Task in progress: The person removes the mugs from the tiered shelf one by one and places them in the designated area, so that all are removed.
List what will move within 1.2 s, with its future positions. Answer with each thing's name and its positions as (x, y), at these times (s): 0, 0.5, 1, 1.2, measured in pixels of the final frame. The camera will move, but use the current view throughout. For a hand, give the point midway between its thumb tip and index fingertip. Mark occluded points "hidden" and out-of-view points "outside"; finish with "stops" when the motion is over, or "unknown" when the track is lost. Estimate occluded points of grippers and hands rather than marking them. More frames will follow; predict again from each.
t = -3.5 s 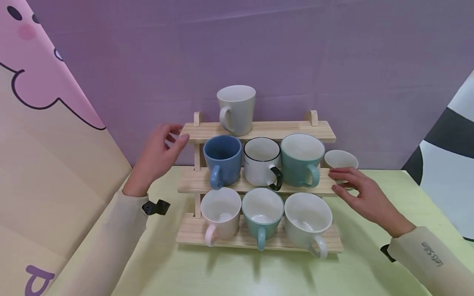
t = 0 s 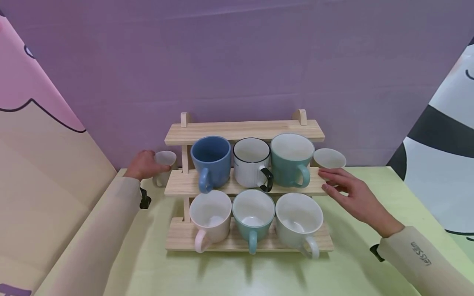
left hand: (175, 164) (169, 149) (212, 151) (223, 149)

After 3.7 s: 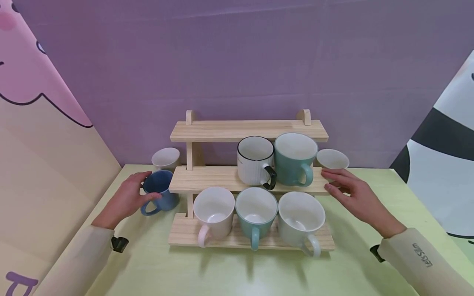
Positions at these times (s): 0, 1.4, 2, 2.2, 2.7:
blue mug: (161, 191) (159, 178) stops
left hand: (168, 184) (176, 174) (209, 166) (233, 159) (266, 152)

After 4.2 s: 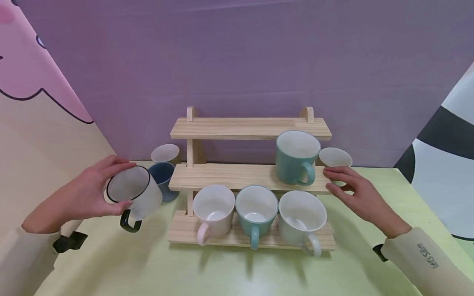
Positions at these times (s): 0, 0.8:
white mug with black rim and handle: (136, 193) (149, 220)
left hand: (149, 184) (160, 212)

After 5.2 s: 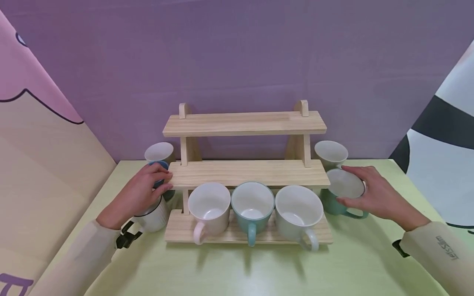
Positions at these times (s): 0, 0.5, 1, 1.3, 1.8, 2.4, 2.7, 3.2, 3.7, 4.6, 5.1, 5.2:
large teal mug: (342, 192) (342, 185) stops
wide white mug: (298, 213) (298, 213) (298, 213) (298, 213) (298, 212) (373, 214) (368, 218) (364, 213) (362, 207) stops
right hand: (345, 183) (352, 179) (352, 175) (323, 193) (303, 207) (374, 208) (370, 212) (368, 207) (353, 190) (320, 177) (263, 200) (259, 202)

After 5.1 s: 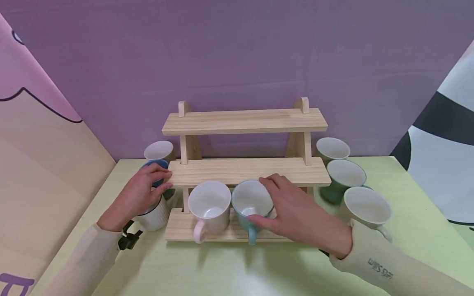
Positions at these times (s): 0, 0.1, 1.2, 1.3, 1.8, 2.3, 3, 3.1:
tapered light teal mug: (253, 206) (252, 206) (352, 233) (365, 244) (377, 264) (378, 257) stops
right hand: (263, 199) (259, 200) (346, 224) (359, 236) (374, 257) (386, 252) (352, 188) (343, 179)

